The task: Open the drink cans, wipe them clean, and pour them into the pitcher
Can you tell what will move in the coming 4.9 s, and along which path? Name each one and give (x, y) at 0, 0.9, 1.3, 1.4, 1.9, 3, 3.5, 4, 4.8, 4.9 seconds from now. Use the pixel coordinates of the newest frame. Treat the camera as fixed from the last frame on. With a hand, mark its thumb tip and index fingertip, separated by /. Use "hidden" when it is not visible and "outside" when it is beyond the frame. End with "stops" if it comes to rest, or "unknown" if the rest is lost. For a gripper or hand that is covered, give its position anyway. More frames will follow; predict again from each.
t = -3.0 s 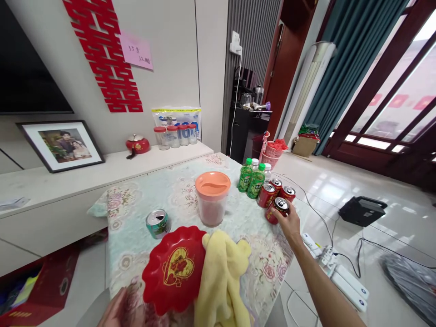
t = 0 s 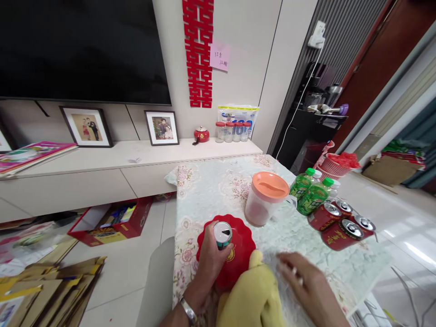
clear pitcher with orange lid: (265, 198) (278, 209) (281, 229) (278, 231) (266, 234) (258, 232) (257, 231) stops
right hand: (277, 266)/(274, 259) (307, 201)/(312, 217) (301, 217)/(310, 226) (299, 218)/(308, 228) (278, 222)/(294, 230) (264, 223)/(283, 227) unknown

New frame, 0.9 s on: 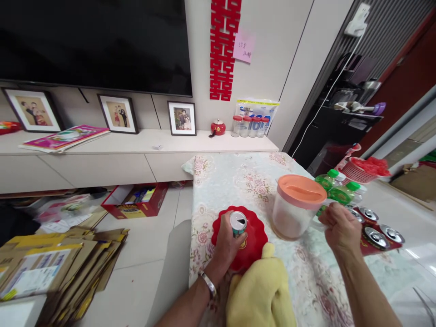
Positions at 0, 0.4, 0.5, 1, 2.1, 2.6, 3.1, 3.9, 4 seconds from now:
clear pitcher with orange lid: (297, 207) (299, 226) (296, 228) (284, 229) (276, 225) (275, 224) stops
right hand: (331, 202)/(334, 219) (323, 217)/(330, 227) (320, 218)/(328, 229) (299, 218)/(313, 229) (284, 217)/(302, 224) unknown

